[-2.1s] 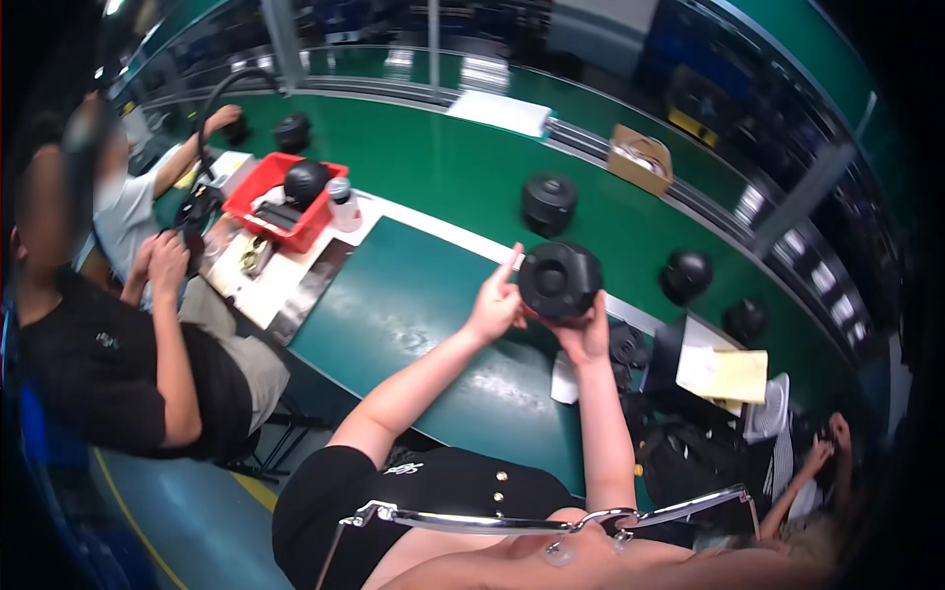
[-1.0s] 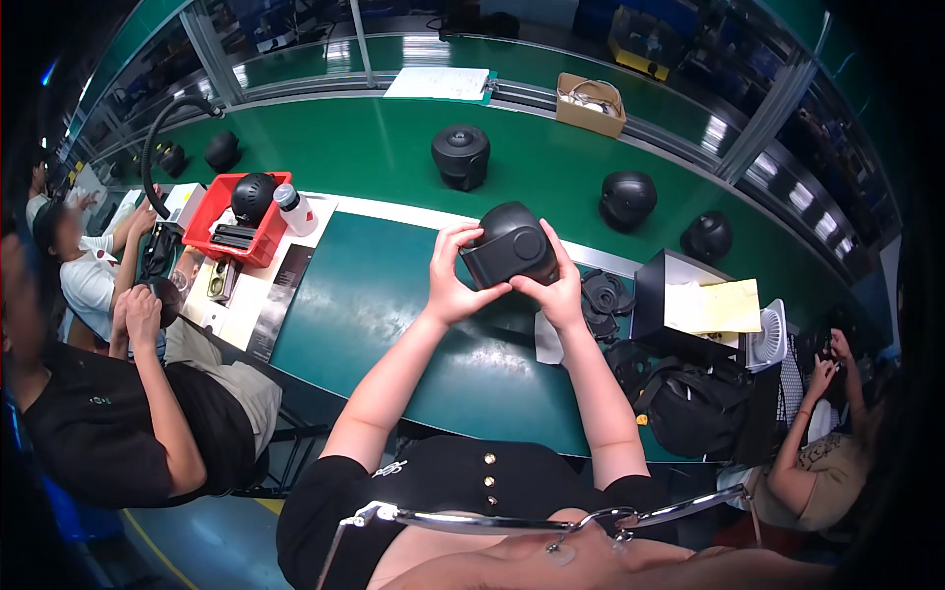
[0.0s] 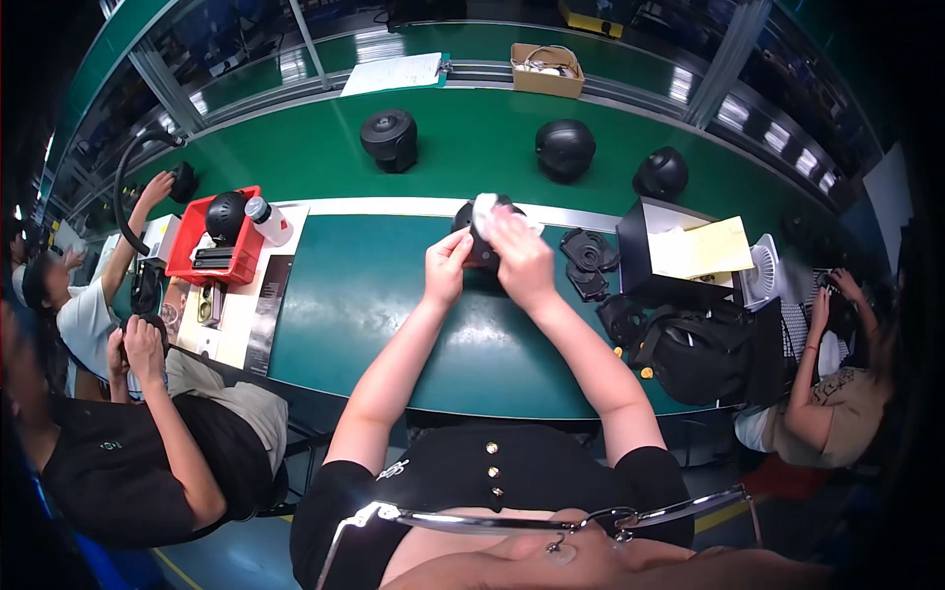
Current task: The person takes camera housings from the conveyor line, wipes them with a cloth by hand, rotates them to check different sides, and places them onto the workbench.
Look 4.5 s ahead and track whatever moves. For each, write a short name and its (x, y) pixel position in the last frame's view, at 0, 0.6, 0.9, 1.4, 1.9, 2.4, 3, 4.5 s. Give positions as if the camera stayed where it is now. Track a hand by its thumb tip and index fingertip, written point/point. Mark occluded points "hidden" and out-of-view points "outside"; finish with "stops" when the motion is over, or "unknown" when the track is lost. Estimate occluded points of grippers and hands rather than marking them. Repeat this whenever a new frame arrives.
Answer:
black camera housing: (484, 236) (481, 224) (496, 233) (497, 230) (456, 187) (413, 136) (325, 146) (325, 146)
black camera housing: (564, 149) (564, 149) (564, 149) (564, 149) (564, 149) (564, 149) (532, 212) (476, 236)
white wiping cloth: (492, 215) (565, 261) (583, 264) stops
left hand: (464, 236)/(476, 229) (445, 227)/(460, 216) (449, 238)/(466, 235) (505, 288)/(461, 203) (468, 206)/(418, 175) (466, 144)/(419, 121) (481, 211)/(476, 174) (402, 226)/(457, 211)
right hand: (507, 246)/(490, 222) (556, 262)/(548, 251) (541, 229)/(509, 224) (503, 280)/(541, 210) (555, 227)/(556, 198) (567, 223)/(567, 204) (571, 208)/(541, 188) (529, 243)/(532, 219)

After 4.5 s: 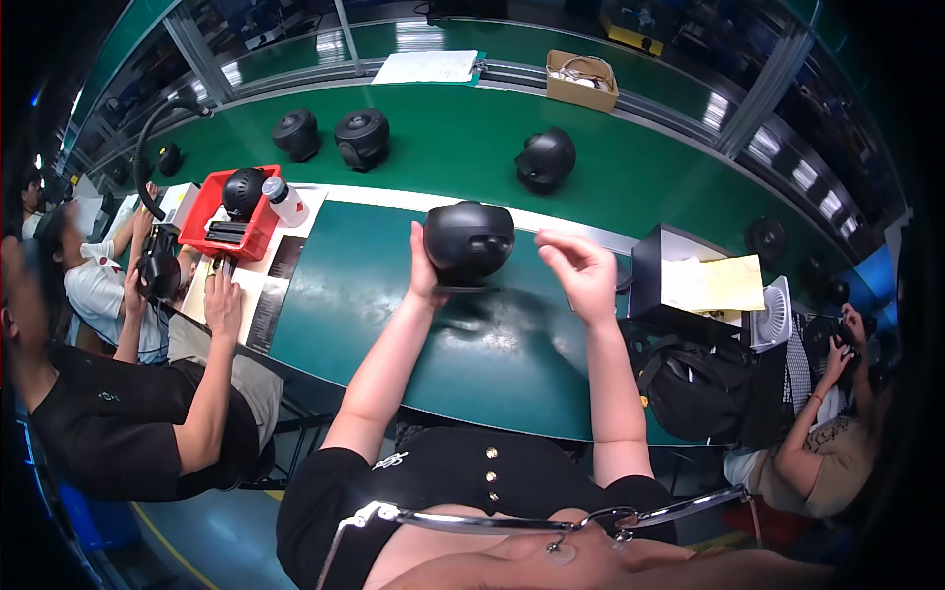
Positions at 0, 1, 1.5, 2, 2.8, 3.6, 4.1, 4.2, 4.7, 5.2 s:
black camera housing: (468, 245) (505, 256) (497, 242) (521, 260) (513, 262) (542, 149) (511, 147) stops
black camera housing: (545, 158) (545, 158) (545, 158) (545, 158) (545, 158) (545, 158) (545, 158) (545, 158) (396, 178) (498, 258)
white wiping cloth: (583, 285) (583, 285) (574, 271) (530, 239) (519, 299) (603, 306) stops
left hand: (410, 223)/(469, 214) (515, 290)/(482, 232) (496, 270)/(478, 239) (511, 291)/(499, 264) (512, 289)/(502, 255) (502, 265)/(461, 216) (490, 250)/(464, 217) (487, 252)/(467, 221) (431, 232)/(452, 223) (449, 247)/(492, 239)
right hand: (534, 256)/(541, 232) (551, 269)/(515, 244) (565, 279)/(572, 263) (542, 261)/(534, 243) (540, 313)/(529, 309) (557, 176)/(582, 141) (447, 153)/(457, 103) (403, 167)/(402, 107) (415, 200)/(419, 148) (526, 266)/(530, 220)

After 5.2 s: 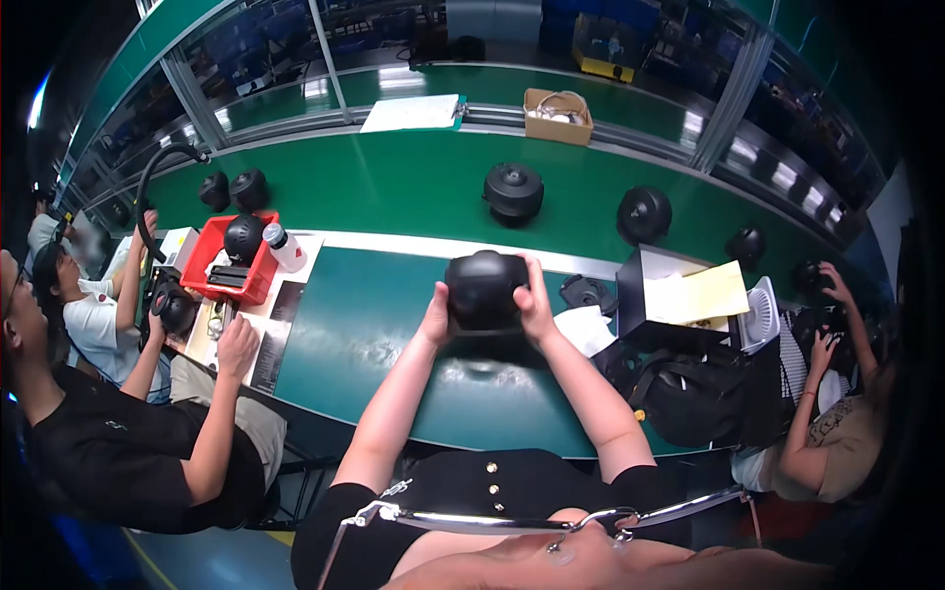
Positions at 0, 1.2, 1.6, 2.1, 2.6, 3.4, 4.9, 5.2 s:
black camera housing: (484, 291) (492, 294) (484, 315) (494, 294) (499, 300) (496, 290) (479, 295) (480, 301)
white wiping cloth: (585, 329) (585, 329) (585, 329) (585, 329) (585, 329) (585, 329) (495, 320) (544, 334)
left hand: (439, 284)/(479, 275) (455, 284)/(468, 265) (456, 275)/(469, 283) (507, 331)/(464, 259) (473, 307)/(487, 274) (519, 327)/(437, 263) (500, 314)/(493, 273) (502, 322)/(493, 272)
right hand: (511, 296)/(512, 254) (506, 317)/(509, 254) (502, 333)/(495, 274) (498, 297)/(521, 259) (548, 267)/(523, 270) (551, 267)/(505, 265) (514, 350)/(497, 340) (562, 341)/(548, 319)

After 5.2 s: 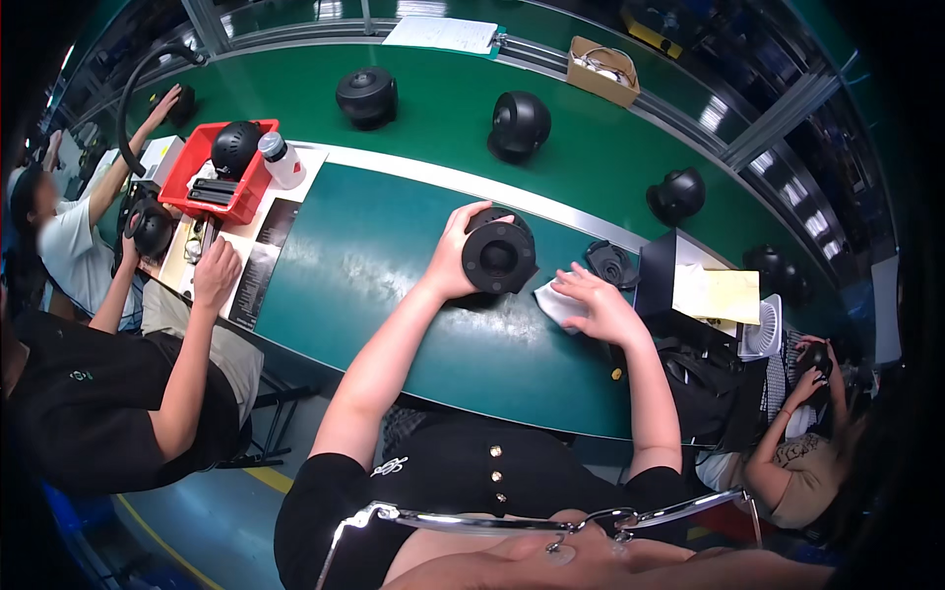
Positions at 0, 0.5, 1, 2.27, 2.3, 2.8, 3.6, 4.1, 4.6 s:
black camera housing: (498, 254) (509, 284) (549, 282) (510, 91) stops
black camera housing: (518, 124) (518, 124) (518, 124) (430, 89) (427, 92) (472, 223) (469, 234) (463, 232) (458, 228)
white wiping cloth: (560, 302) (586, 295) stops
left hand: (508, 274)/(508, 217) (515, 316)/(532, 235) (527, 357)/(540, 242) (453, 213)/(439, 191) (450, 212)/(434, 190) (423, 208)/(449, 191) (402, 203)/(441, 198) stops
right hand: (568, 307)/(558, 280) (576, 270)/(518, 250) (593, 299)/(542, 258) (406, 113)/(455, 74) (408, 113)/(455, 75) (505, 206)/(489, 197) (504, 240)/(515, 236) (549, 249)/(561, 244) (529, 237)/(536, 230)

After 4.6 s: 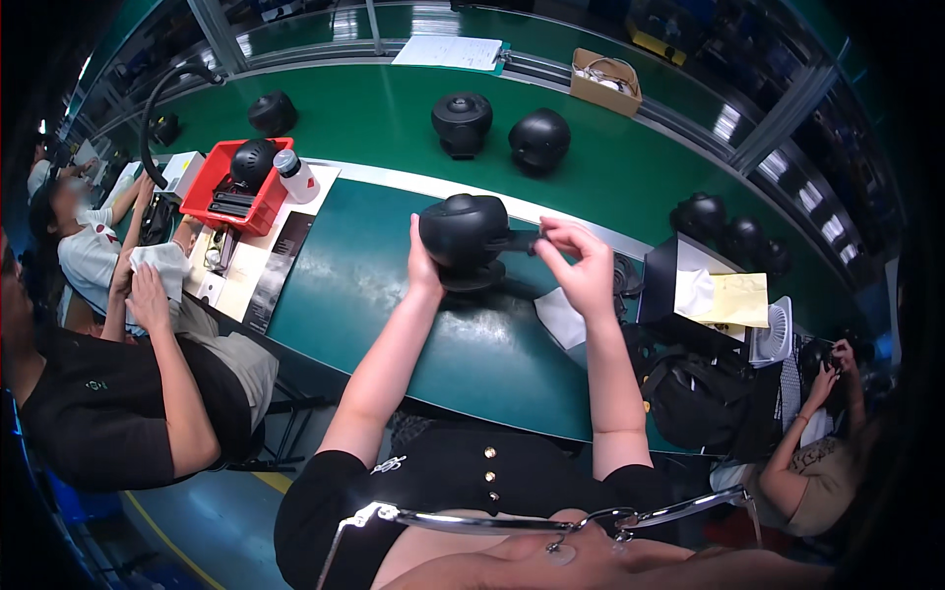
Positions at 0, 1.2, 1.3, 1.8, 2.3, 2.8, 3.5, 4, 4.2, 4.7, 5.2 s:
black camera housing: (465, 239) (482, 248) (476, 246) (480, 250) (484, 240) (501, 252) (515, 242) (562, 227) (581, 231) (562, 235) (522, 252)
black camera housing: (539, 140) (539, 140) (539, 140) (539, 140) (539, 140) (539, 140) (539, 140) (396, 108) (413, 121) (422, 195) (422, 195)
white wiping cloth: (561, 316) (501, 281) (546, 255) (467, 214) (543, 274) (578, 273) (578, 273) (578, 273) (578, 273) (581, 269) (584, 266)
left hand: (413, 217)/(452, 207) (428, 221)/(459, 222) (424, 221)/(458, 219) (449, 223)/(463, 224) (455, 234)/(485, 234) (520, 290)/(491, 223) (491, 285)/(426, 191) (421, 110)/(363, 106) (415, 128)/(376, 114) (502, 266)/(501, 194) (502, 282)/(491, 225)
right hand: (536, 248)/(543, 241) (529, 279)/(519, 263) (564, 252)/(559, 237) (446, 261)/(448, 223) (548, 245)/(553, 254) (542, 225)/(507, 220) (562, 239)/(530, 224) (601, 235)/(584, 215) (609, 235)/(600, 212) (596, 233)/(584, 216) (566, 273)/(562, 256)

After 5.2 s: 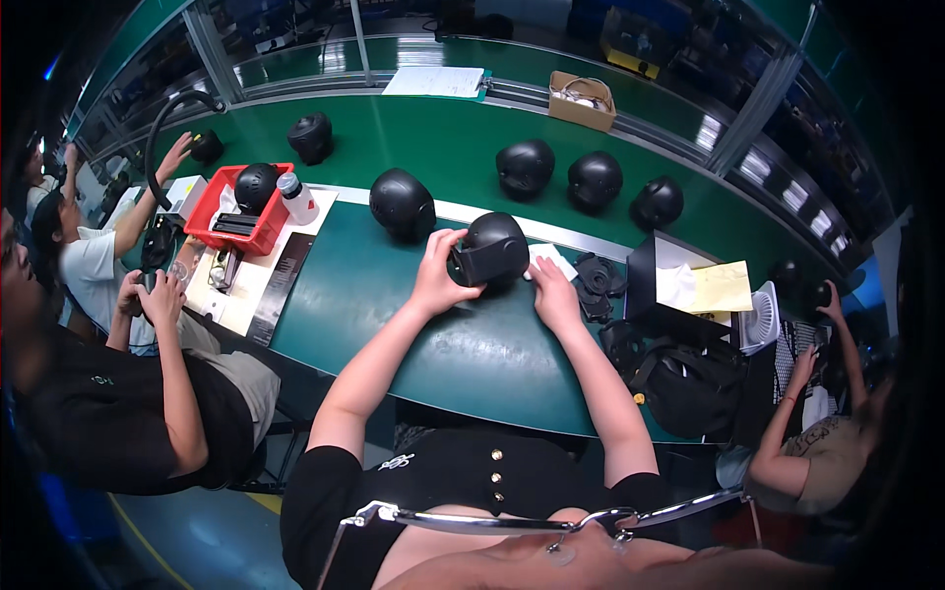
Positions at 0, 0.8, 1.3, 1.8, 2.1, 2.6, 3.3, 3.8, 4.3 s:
black camera housing: (490, 251) (495, 251) (512, 231) (490, 234) (510, 248) (662, 152) (652, 190) stops
black camera housing: (524, 168) (524, 168) (524, 168) (524, 168) (524, 168) (444, 147) (344, 198) (334, 199) (334, 199)
black camera housing: (594, 180) (594, 180) (594, 180) (594, 180) (594, 180) (594, 180) (594, 180) (497, 147) (666, 161)
black camera housing: (657, 204) (657, 204) (657, 204) (657, 204) (657, 204) (657, 204) (561, 176) (478, 239) (448, 223)
white wiping cloth: (552, 263) (516, 242) (502, 229) (552, 301) stops
left hand: (479, 286)/(464, 233) (492, 281)/(460, 212) (464, 219)/(488, 208) (437, 221)/(473, 213) (443, 223)/(486, 219) (460, 169)/(447, 111) (363, 186)/(337, 165) (477, 160)/(464, 114) (525, 153)/(513, 89)
right hand: (541, 278)/(536, 262) (532, 260)/(525, 238) (495, 267)/(487, 240) (566, 279)/(563, 278) (566, 225)/(538, 228) (645, 159)/(681, 134) (553, 151)/(587, 155) (475, 233)/(499, 198) (591, 191)/(551, 186)

